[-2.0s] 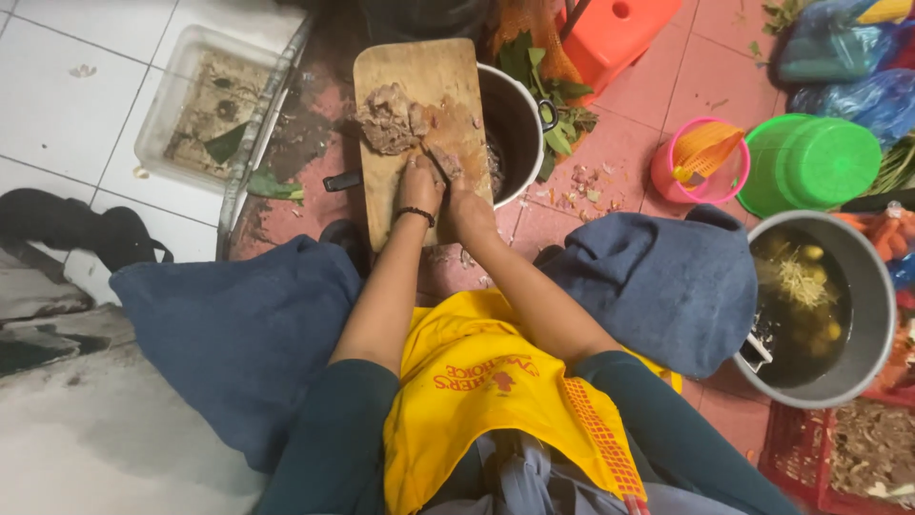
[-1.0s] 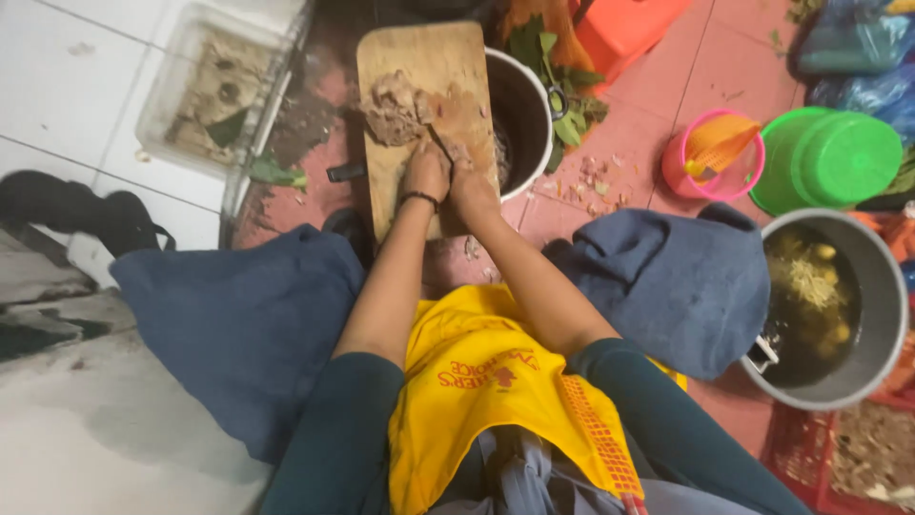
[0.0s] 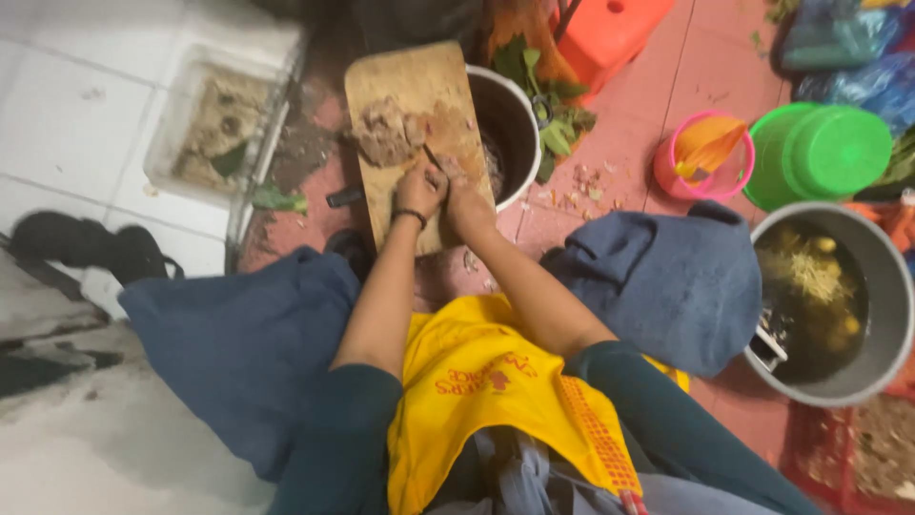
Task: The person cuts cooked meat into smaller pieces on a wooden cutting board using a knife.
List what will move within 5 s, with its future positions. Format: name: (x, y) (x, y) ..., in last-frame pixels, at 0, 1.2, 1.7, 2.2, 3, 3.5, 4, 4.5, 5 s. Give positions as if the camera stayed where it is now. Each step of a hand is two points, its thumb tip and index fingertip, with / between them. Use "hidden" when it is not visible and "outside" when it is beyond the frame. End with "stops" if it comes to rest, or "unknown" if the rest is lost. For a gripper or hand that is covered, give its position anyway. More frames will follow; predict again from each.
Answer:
kitchen knife with red handle: (435, 162) (455, 198) (460, 196) (465, 221) (454, 190) (464, 195) (491, 203) (474, 198) (465, 203)
chunk of cooked meat: (432, 167) (440, 180) (444, 182) (444, 196) (442, 201) (441, 204) (443, 213) (457, 210) (447, 204)
left hand: (445, 184)/(435, 173) (447, 194)/(430, 180) (447, 184)/(431, 176) (438, 186)/(425, 184) (417, 202)/(403, 207) (431, 198)/(434, 183) (440, 213)/(434, 189) (454, 209)/(451, 194) (449, 203)/(440, 194)
right hand: (459, 197)/(460, 187) (483, 234)/(480, 231) (484, 229)/(484, 223) (485, 241)/(485, 233) (476, 214)/(480, 201) (489, 223)/(492, 214) (515, 235)/(515, 231) (493, 230)/(496, 224) (491, 235)/(491, 231)

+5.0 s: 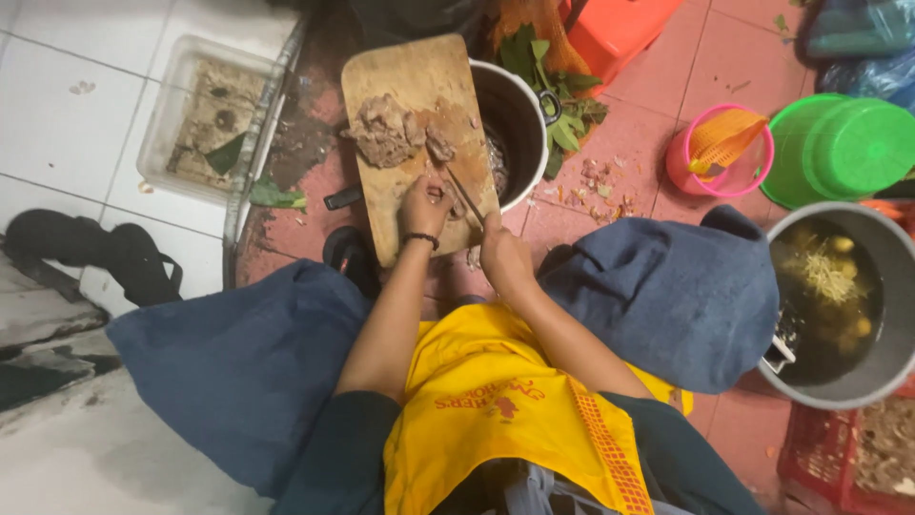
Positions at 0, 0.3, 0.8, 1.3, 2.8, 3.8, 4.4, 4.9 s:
kitchen knife with red handle: (466, 197) (463, 202) (447, 175) (446, 169) (449, 172) (461, 202) (445, 175) (440, 171)
chunk of cooked meat: (446, 196) (446, 194) (443, 184) (444, 182) (445, 180) (450, 194) (442, 171) (440, 169)
right hand: (492, 232)/(493, 227) (494, 240)/(494, 227) (475, 206)/(476, 202) (472, 204)/(473, 201) (475, 208)/(475, 199) (490, 235)/(491, 224) (469, 207)/(469, 201) (464, 203)/(466, 196)

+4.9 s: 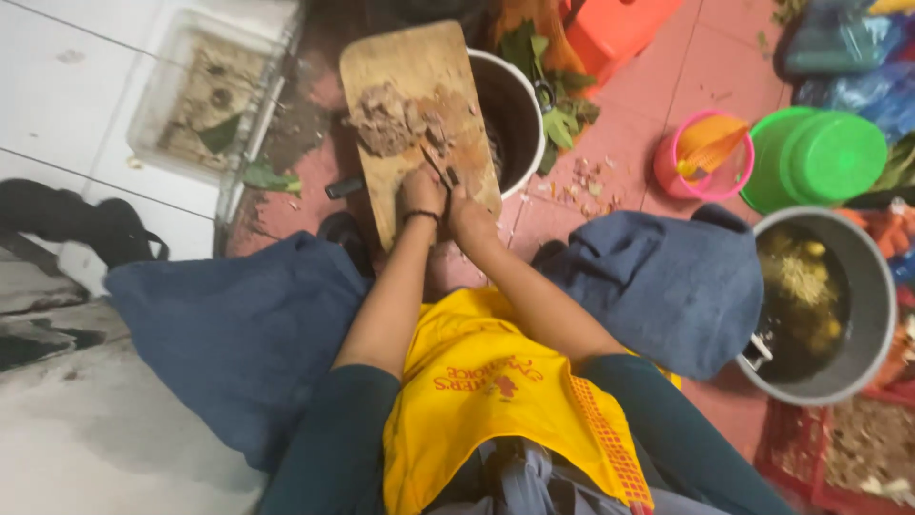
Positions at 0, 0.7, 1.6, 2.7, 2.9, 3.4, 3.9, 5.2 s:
kitchen knife with red handle: (437, 172) (458, 207) (457, 208) (485, 199) (474, 207) (467, 203) (469, 199) (463, 212)
chunk of cooked meat: (437, 170) (437, 178) (439, 186) (446, 200) (449, 197) (448, 178) stops
left hand: (437, 182)/(436, 181) (438, 187)/(436, 182) (435, 192)/(436, 189) (447, 212)/(444, 193) (453, 208)/(448, 191) (452, 189)/(451, 160) (454, 185)/(449, 172) (448, 195)/(444, 179)
right hand: (460, 204)/(463, 197) (480, 247)/(482, 233) (481, 245)/(481, 225) (509, 233)/(508, 229) (499, 241)/(496, 228) (491, 238)/(488, 221) (489, 234)/(487, 222) (485, 244)/(485, 224)

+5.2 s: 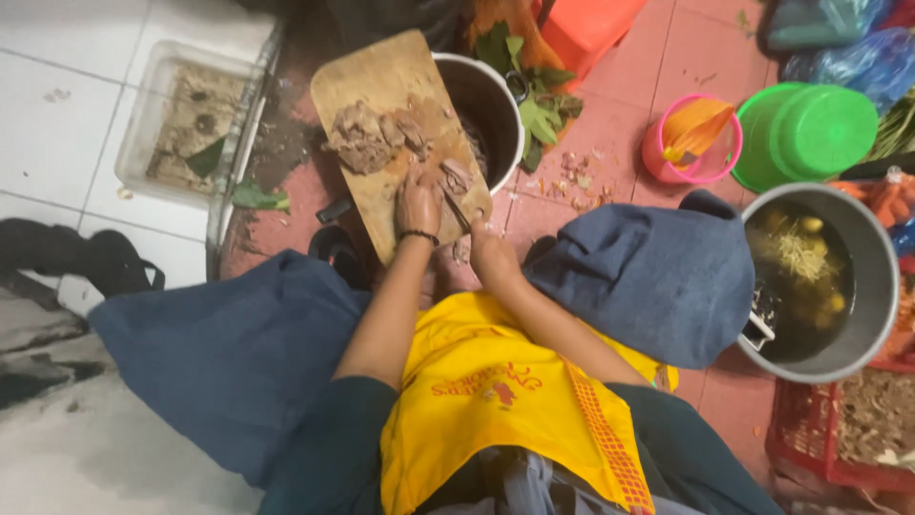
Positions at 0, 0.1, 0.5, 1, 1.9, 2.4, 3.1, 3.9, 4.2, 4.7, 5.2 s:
kitchen knife with red handle: (456, 207) (454, 198) (453, 208) (435, 184) (446, 208) (446, 215) (461, 195) (479, 172) (465, 184) (453, 193) (448, 198)
chunk of cooked meat: (433, 175) (435, 171) (431, 180) (428, 180) (422, 183) (454, 185) hidden hidden hidden hidden hidden
left hand: (439, 192)/(434, 177) (436, 182)/(433, 179) (437, 202)/(432, 193) (433, 198)/(432, 189) (424, 195)/(422, 190) (421, 194)/(418, 194) (469, 180)/(475, 174) (420, 193)/(415, 180) (433, 197)/(448, 183) (434, 194)/(432, 180) (433, 178)/(427, 173)
right hand: (480, 238)/(479, 218) (476, 231)/(476, 218) (478, 233)/(478, 229) (464, 218)/(462, 206) (475, 232)/(472, 224) (469, 241)/(466, 237) (457, 250)/(458, 252) (493, 203)/(499, 200) (486, 214)/(489, 211) (475, 223)/(478, 221) (473, 234)/(474, 230)

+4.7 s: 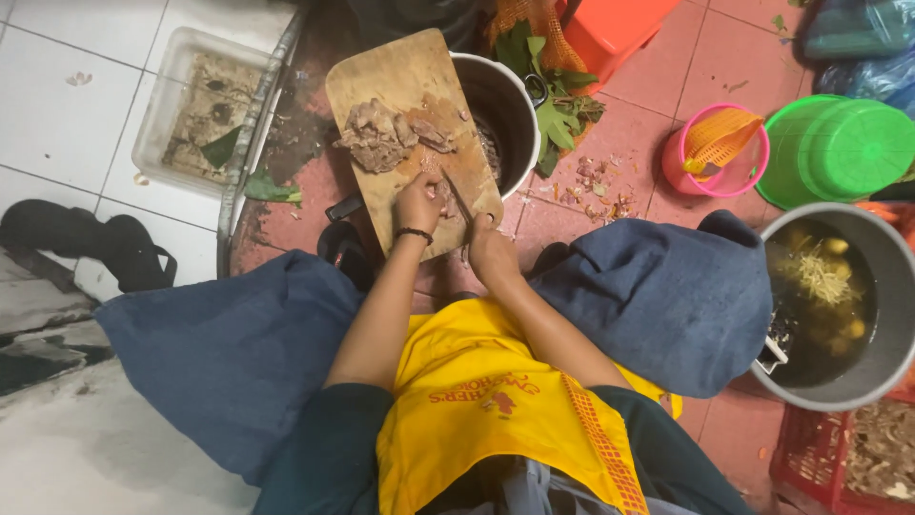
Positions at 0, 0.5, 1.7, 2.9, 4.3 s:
kitchen knife with red handle: (459, 197) (454, 202) (448, 206) (472, 206) (476, 213)
right hand: (480, 230)/(483, 227) (477, 241)/(479, 236) (470, 241)/(473, 225) (491, 246)/(498, 238) (501, 246)/(504, 245)

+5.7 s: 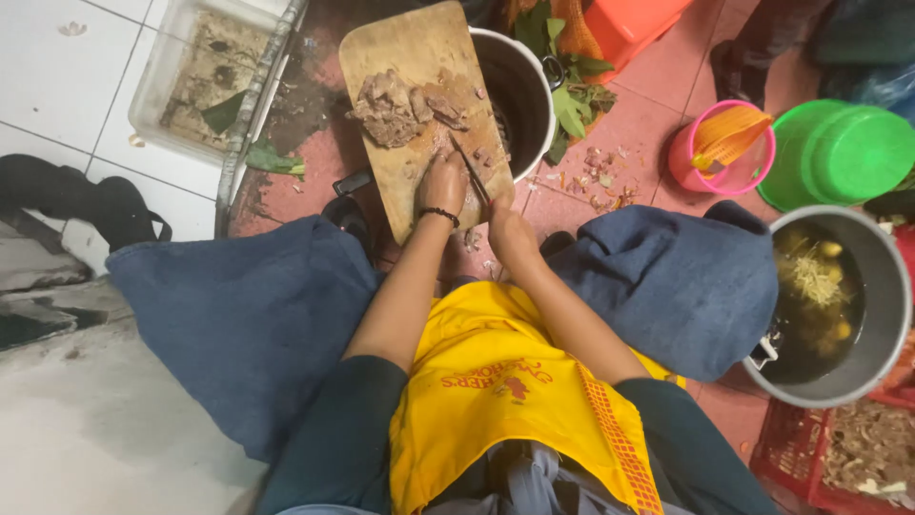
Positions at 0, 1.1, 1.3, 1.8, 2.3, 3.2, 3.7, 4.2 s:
kitchen knife with red handle: (470, 169) (479, 188) (462, 167) (474, 188) (477, 201) (480, 206) (468, 215) (502, 170)
small piece of cooked meat: (452, 154) (456, 156) (455, 156) (456, 168) (453, 170) (474, 166) (473, 177) hidden
strip of cooked meat: (446, 112) (446, 112) (446, 112) (446, 112) (446, 112) (446, 112) (451, 130) (451, 132)
left hand: (464, 176)/(460, 165) (456, 164)/(456, 164) (456, 165)/(454, 166) (457, 185)/(456, 180) (454, 182)/(452, 181) (455, 176)/(456, 169) (442, 134)/(447, 122) (462, 153)/(454, 136)
right hand: (497, 207)/(500, 206) (497, 215)/(501, 217) (496, 210)/(496, 208) (497, 227)/(505, 222) (503, 242)/(514, 232) (496, 236)/(505, 228) (496, 243)/(509, 225) (519, 204)/(529, 204)

